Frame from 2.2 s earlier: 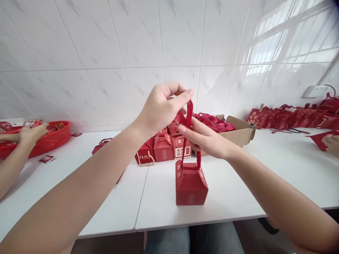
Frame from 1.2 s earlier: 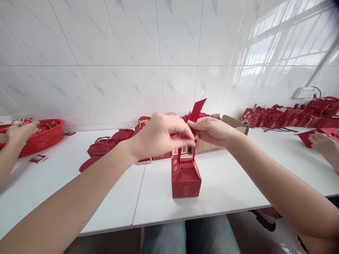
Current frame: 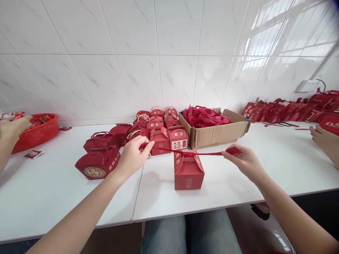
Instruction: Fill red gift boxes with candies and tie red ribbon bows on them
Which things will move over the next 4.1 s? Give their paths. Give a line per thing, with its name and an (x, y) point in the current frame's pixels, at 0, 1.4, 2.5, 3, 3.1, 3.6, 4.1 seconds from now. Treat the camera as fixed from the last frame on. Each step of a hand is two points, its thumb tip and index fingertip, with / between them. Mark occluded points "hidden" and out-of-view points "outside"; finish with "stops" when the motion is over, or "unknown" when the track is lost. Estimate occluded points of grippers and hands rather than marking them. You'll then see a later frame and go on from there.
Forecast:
red satin ribbon: (188, 153) (189, 159) (188, 161) (197, 151) (197, 152) (194, 154) (189, 156)
left hand: (153, 143)/(148, 150) (179, 153)/(169, 163) (169, 155)/(165, 167) (194, 152)/(194, 152) (192, 149)/(191, 153) (194, 143)/(191, 148) (182, 160)/(171, 173)
right hand: (221, 152)/(227, 158) (201, 158)/(212, 167) (207, 159)/(213, 171) (203, 151)/(201, 153) (201, 150)/(201, 152) (191, 152)/(192, 159) (188, 157)/(187, 161)

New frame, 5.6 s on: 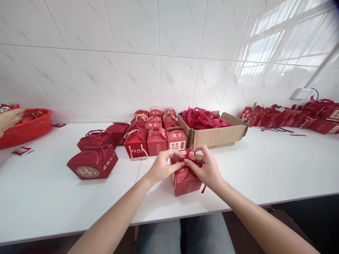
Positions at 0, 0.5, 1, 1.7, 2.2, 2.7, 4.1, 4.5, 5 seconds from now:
red satin ribbon: (189, 157) (188, 156) (187, 158) (187, 163) (186, 161) (188, 168) stops
right hand: (186, 160)/(191, 155) (188, 161)/(188, 155) (189, 161)/(185, 162) (188, 161)/(188, 169) (187, 160)/(183, 168) (194, 171)/(189, 167) (195, 166)/(194, 163) (192, 163)/(192, 163) (191, 161)/(196, 166)

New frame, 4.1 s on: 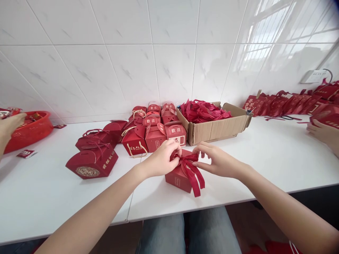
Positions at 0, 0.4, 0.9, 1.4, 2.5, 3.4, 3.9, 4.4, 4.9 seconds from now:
red gift box: (182, 174) (181, 174) (181, 174) (183, 176) (187, 174) (188, 177) (189, 177) (188, 177) (187, 178)
left hand: (177, 158)/(180, 159) (180, 157)/(179, 158) (181, 162)/(180, 162) (186, 156)/(180, 163) (189, 156)/(176, 162) (189, 164)/(172, 166) (190, 164)/(176, 167) (189, 164)/(174, 166) (180, 158)/(176, 168)
right hand: (194, 163)/(193, 159) (191, 160)/(191, 159) (189, 158)/(195, 162) (188, 148)/(194, 159) (189, 148)/(198, 159) (194, 157)/(204, 161) (190, 156)/(204, 161) (193, 156)/(206, 161) (194, 156)/(197, 151)

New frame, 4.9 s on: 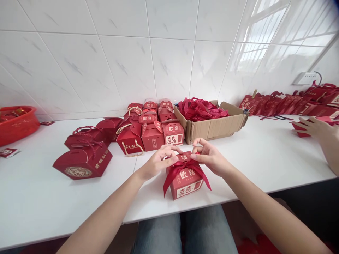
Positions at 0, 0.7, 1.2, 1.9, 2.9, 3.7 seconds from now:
red gift box: (185, 178) (185, 179) (185, 178) (185, 181) (234, 158) hidden
red satin ribbon: (185, 165) (181, 168) (179, 167) (179, 171) (237, 147) hidden
left hand: (178, 156)/(174, 167) (178, 166)/(173, 173) (177, 156)/(179, 168) (179, 161)/(169, 167) (166, 149)/(161, 148) (172, 137)/(169, 127)
right hand: (192, 154)/(195, 149) (183, 167)/(181, 166) (183, 166)/(181, 168) (182, 169)/(179, 170) (233, 173)/(258, 159) (199, 127)/(196, 121)

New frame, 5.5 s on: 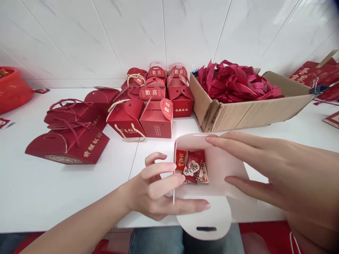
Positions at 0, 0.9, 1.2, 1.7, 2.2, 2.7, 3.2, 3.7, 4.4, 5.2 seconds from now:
red gift box: (200, 176) (199, 170) (200, 172) (202, 173) (201, 172) (201, 176) (187, 171) (183, 174) (191, 154) (185, 174)
left hand: (182, 191)/(203, 209) (186, 191)/(199, 202) (188, 192)/(201, 206) (186, 189)/(200, 208) (174, 187)/(175, 179) (176, 203)/(181, 199) (157, 171)/(163, 175) (167, 187)/(172, 167) (174, 164)/(178, 142) outside

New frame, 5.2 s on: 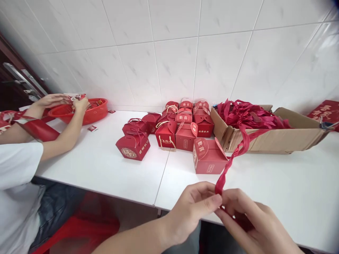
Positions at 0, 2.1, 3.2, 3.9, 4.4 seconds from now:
red gift box: (210, 157) (215, 151) (215, 154) stops
red satin ribbon: (233, 157) (256, 155) (257, 154) (257, 158) (255, 158)
left hand: (223, 195)/(230, 203) (213, 161)/(202, 131) (207, 166)/(202, 137) stops
right hand: (217, 212)/(219, 216) (239, 136)/(250, 142) (236, 141)/(250, 141) (235, 147)/(246, 148) (231, 143)/(247, 145)

